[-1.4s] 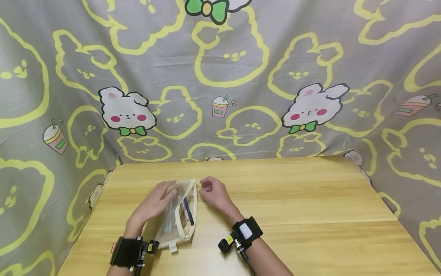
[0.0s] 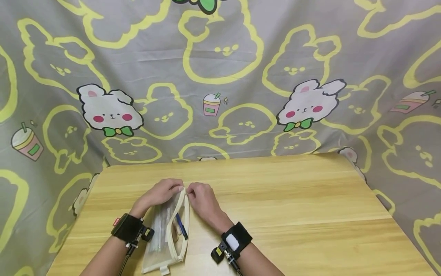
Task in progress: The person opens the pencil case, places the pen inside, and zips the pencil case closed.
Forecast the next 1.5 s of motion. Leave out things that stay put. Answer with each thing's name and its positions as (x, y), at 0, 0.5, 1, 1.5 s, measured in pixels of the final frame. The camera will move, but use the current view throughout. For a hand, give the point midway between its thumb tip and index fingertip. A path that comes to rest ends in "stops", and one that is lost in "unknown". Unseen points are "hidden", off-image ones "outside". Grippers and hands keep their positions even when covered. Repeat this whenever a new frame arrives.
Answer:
right hand: (193, 193) (194, 206) (197, 222) unknown

